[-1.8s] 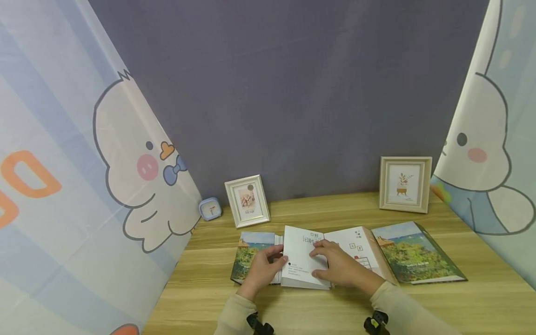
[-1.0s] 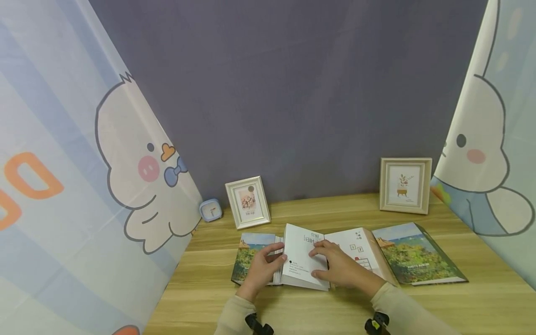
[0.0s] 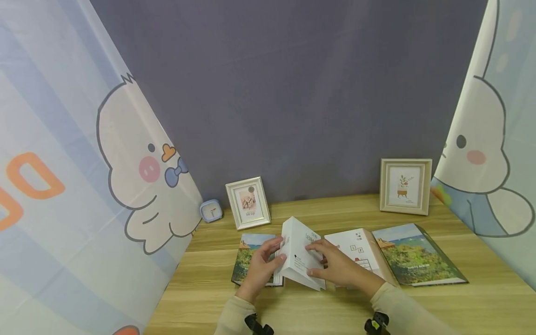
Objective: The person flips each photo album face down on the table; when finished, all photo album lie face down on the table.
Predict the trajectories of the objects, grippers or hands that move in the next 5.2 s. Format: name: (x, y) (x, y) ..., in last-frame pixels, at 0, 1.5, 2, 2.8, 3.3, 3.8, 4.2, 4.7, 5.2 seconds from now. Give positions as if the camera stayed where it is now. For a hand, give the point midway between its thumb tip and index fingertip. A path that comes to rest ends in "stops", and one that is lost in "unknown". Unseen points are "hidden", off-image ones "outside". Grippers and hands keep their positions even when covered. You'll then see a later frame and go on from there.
white photo album: (302, 254) (296, 249) (299, 249) (310, 251) stops
left hand: (283, 252) (286, 252) (291, 254) (302, 260) (305, 265) (306, 266) (307, 269) stops
right hand: (306, 266) (301, 254) (306, 251) (320, 252) (326, 253) (328, 257) stops

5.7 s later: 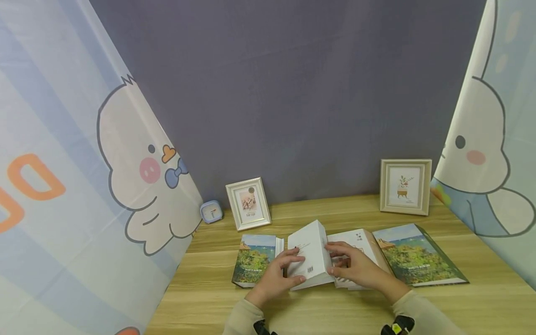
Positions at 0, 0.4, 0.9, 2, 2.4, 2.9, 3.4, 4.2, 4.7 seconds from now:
left hand: (306, 274) (306, 276) (306, 278) (310, 280) (310, 280) (298, 267) (263, 254) (227, 255) (224, 258)
right hand: (328, 263) (328, 266) (327, 268) (330, 267) (330, 267) (328, 258) (309, 253) (280, 260) (268, 266)

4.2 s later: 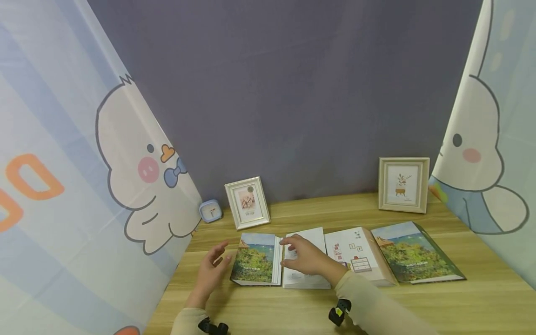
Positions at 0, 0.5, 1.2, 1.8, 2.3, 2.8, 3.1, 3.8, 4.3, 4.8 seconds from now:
green landscape-cover photo album: (256, 260) (256, 260) (256, 258) (257, 257) (257, 255) (258, 252) (260, 251) stops
left hand: (226, 254) (223, 257) (231, 261) (231, 259) (231, 258) (235, 254) (239, 252) (244, 253) (248, 253) (254, 251)
right hand: (279, 258) (267, 265) (264, 271) (264, 274) (263, 273) (260, 268) (259, 264) (256, 255) (257, 252) (260, 246)

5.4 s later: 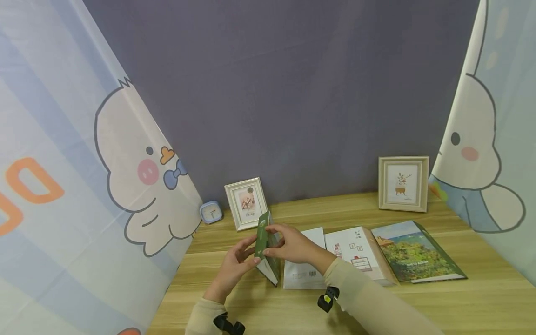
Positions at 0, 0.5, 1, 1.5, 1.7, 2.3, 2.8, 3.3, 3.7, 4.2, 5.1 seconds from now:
green landscape-cover photo album: (265, 248) (263, 248) (263, 248) (269, 249) (269, 250) (265, 255) (263, 257) (262, 258) (261, 259) stops
left hand: (256, 251) (257, 250) (258, 251) (266, 254) (267, 255) (263, 263) (263, 270) (263, 275) (264, 276) stops
right hand: (262, 244) (261, 244) (263, 244) (272, 245) (273, 248) (271, 257) (271, 263) (271, 268) (270, 270) (270, 271) (269, 278)

